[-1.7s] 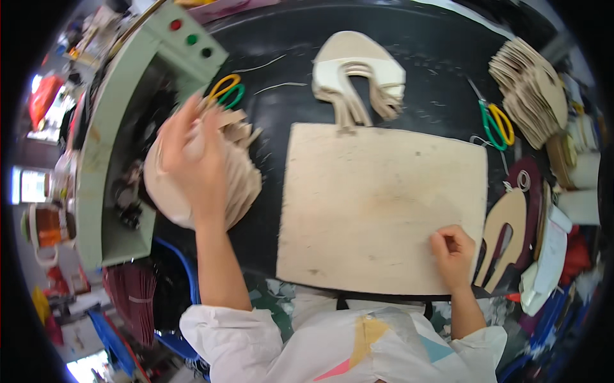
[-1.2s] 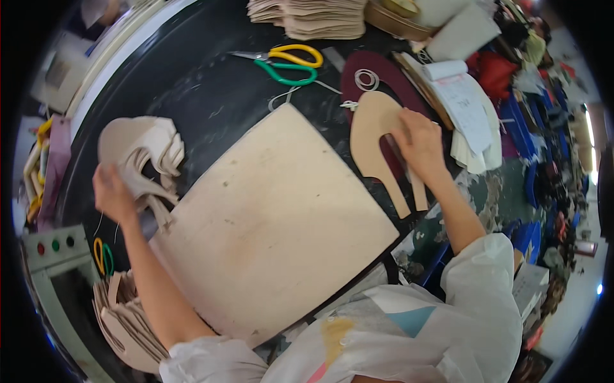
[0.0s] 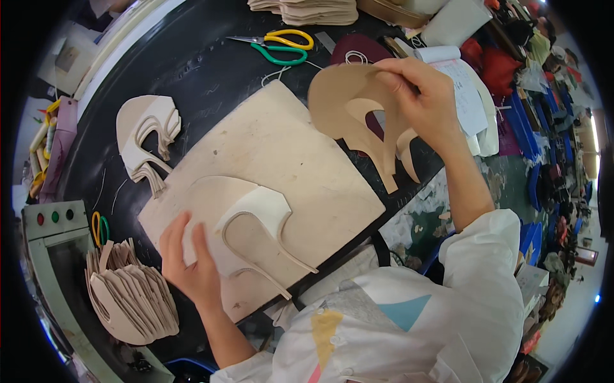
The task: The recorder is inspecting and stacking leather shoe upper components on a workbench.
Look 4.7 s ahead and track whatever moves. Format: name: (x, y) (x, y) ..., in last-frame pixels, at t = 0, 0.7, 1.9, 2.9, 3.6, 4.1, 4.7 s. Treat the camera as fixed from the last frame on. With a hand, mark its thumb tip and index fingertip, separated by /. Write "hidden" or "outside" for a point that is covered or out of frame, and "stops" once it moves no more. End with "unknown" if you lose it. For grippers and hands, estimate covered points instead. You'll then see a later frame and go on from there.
cream shoe upper with white backing: (235, 203) (235, 203) (235, 203) hidden hidden hidden (226, 244)
tan leather shoe lining: (345, 91) (351, 81) (210, 115) (211, 211) (214, 203) (214, 204) (206, 243)
left hand: (204, 228)/(178, 207) (344, 139)/(342, 103) (163, 180)/(172, 137) (219, 235)/(212, 226) (228, 231)/(225, 204) (244, 231)/(257, 200) (262, 266)/(230, 242)
right hand: (384, 79)/(380, 68) (325, 120)/(322, 107) (303, 86)/(307, 6) (237, 191)/(256, 183) (256, 200)/(260, 192) (290, 207)/(293, 202) (283, 202)/(280, 186)

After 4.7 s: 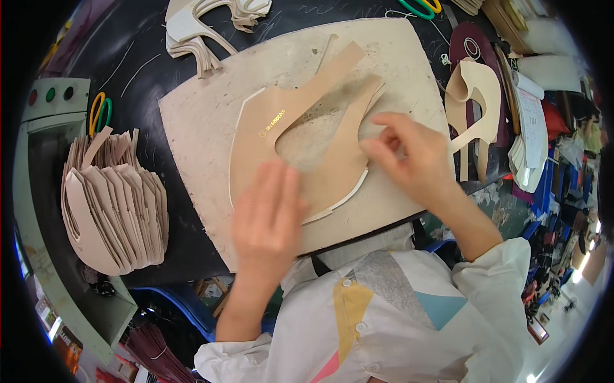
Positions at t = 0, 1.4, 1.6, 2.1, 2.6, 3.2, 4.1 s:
cream shoe upper with white backing: (261, 168) (262, 168) (264, 171) (234, 170) (86, 223) stops
tan leather shoe lining: (264, 158) (265, 155) (265, 167) (231, 173) hidden hidden hidden
cream shoe upper with white backing: (187, 11) (187, 11) (187, 11) (187, 11) (187, 11) outside (381, 182)
tan leather shoe lining: (480, 86) (480, 86) (480, 86) (480, 86) (480, 86) (479, 88) (455, 0)
left hand: (309, 208)/(283, 166) (353, 237)/(337, 179) (379, 228)/(356, 169) (213, 230)/(206, 204) (98, 231)/(72, 240) outside (445, 172)/(381, 26)
right hand: (371, 142)/(379, 122) (359, 154)/(354, 137) (358, 152)/(352, 131) (399, 103)/(389, 88) (387, 114)/(385, 110) (494, 104)/(502, 103) (460, 94)/(493, 19)

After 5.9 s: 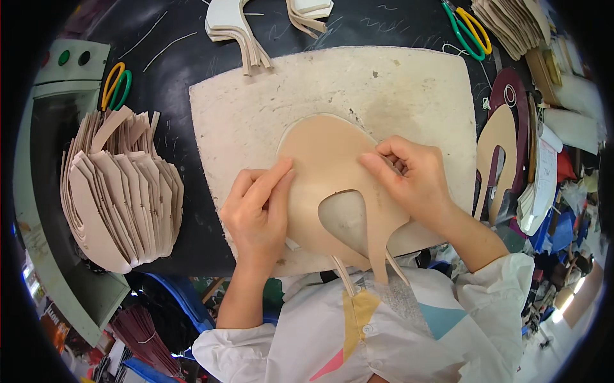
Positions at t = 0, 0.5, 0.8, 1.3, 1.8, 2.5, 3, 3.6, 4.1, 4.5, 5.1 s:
cream shoe upper with white backing: hidden hidden hidden hidden (299, 177) (294, 169) (292, 170) (96, 212) (88, 211) stops
tan leather shoe lining: (328, 165) (329, 164) (343, 160) (321, 157) (300, 167) (291, 160) (293, 167) hidden hidden hidden hidden
cream shoe upper with white backing: (225, 13) (225, 13) (225, 13) (225, 13) (225, 13) (225, 13) (225, 13) (225, 13) (225, 13) outside (329, 126)
left hand: (286, 175)/(286, 160) (288, 176)/(290, 160) (314, 184)/(330, 151) (350, 206)/(381, 176) (298, 206)/(290, 174) (337, 222)/(331, 181) (380, 240)/(373, 187) (77, 268)/(75, 250) (202, 16)/outside outside (232, 163)/(226, 141)
right hand: (366, 160)/(375, 159) (363, 158)/(376, 156) (380, 181)/(381, 171) (392, 195)/(396, 190) (440, 166)/(447, 159) (383, 174)/(394, 175) (389, 172)/(408, 163) (405, 151)/(409, 157) (406, 164)/(408, 164) (513, 144)/(518, 140) (518, 141)/(525, 134)

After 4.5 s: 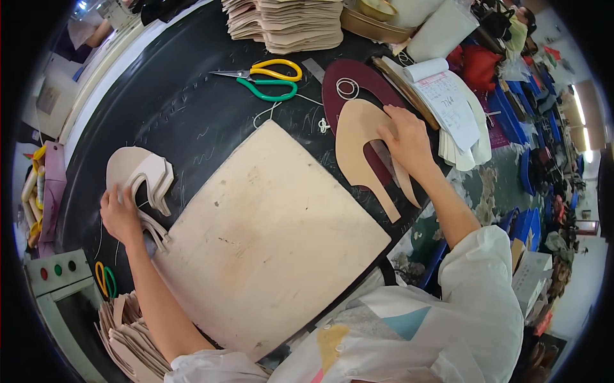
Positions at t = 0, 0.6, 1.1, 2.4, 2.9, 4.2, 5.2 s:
cream shoe upper with white backing: (129, 168) (215, 256) (225, 369) hidden hidden (224, 285) (142, 372)
tan leather shoe lining: (360, 129) (348, 130) (191, 305) (244, 262) (251, 252) (222, 278) hidden
left hand: (124, 189)/(113, 184) (181, 306)/(171, 296) (186, 373)/(119, 354) (231, 289)/(223, 275) (238, 287)/(237, 256) (309, 314)/(260, 280) outside
right hand: (385, 121)/(388, 112) (384, 116)/(384, 105) (250, 324)/(230, 304) (244, 247)/(252, 234) (294, 259)/(297, 255) (279, 254)/(279, 243) (291, 232)/(296, 232)

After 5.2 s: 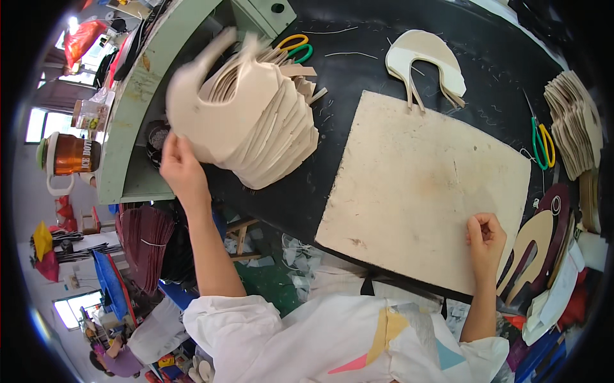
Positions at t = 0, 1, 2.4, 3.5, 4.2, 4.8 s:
cream shoe upper with white backing: (221, 120) hidden (238, 106) stops
cream shoe upper with white backing: (422, 48) (449, 19) (447, 197) (447, 197) hidden hidden
tan leather shoe lining: (535, 230) (531, 226) (549, 194) (532, 137) (444, 199) (442, 195)
tan leather shoe lining: hidden hidden (535, 122) (543, 209) stops
left hand: (187, 135)/(185, 124) (402, 8)/outside (550, 230)/(547, 84) (508, 156)/(524, 119) (415, 201)/(423, 190) (413, 194)/(418, 183)
right hand: (472, 220)/(472, 225) (538, 244)/(548, 239) (581, 217)/(586, 208) (549, 180)/(556, 160) (461, 205)/(464, 208) (459, 201)/(464, 209)

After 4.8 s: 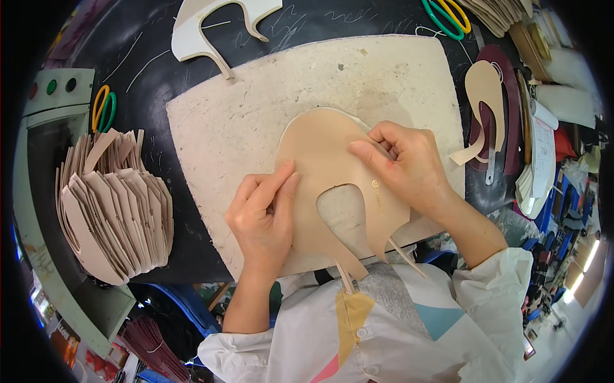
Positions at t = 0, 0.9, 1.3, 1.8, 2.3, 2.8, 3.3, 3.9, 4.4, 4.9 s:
cream shoe upper with white backing: hidden hidden (304, 168) (281, 179) (284, 181) (76, 250) (78, 234) stops
tan leather shoe lining: (328, 158) (344, 146) (308, 170) (282, 171) (282, 175) hidden hidden hidden hidden hidden
cream shoe upper with white backing: (201, 14) (201, 14) (201, 14) (201, 14) (201, 14) (201, 14) (201, 14) (242, 60) (372, 369) (372, 369)
tan leather shoe lining: (484, 86) (484, 86) (484, 86) (484, 86) (484, 86) (484, 86) (484, 86) (470, 84) (408, 239) (317, 162)
left hand: (292, 179)/(288, 164) (331, 194)/(362, 163) (285, 179)/(301, 145) (354, 262)/(323, 198) (344, 255)/(331, 204) (74, 285)/(66, 273) (177, 17)/(158, 3) (127, 130)/(106, 93) outside/(157, 214) (268, 204)/(248, 164)
right hand: (356, 149)/(372, 150) (389, 195)/(394, 194) (496, 112)/(495, 105) (376, 197)/(390, 185) (381, 180)/(390, 178) (395, 171)/(398, 172) (419, 169)/(423, 165) (494, 96)/(500, 90) (570, 218)/(588, 185) (352, 136)/(350, 133)

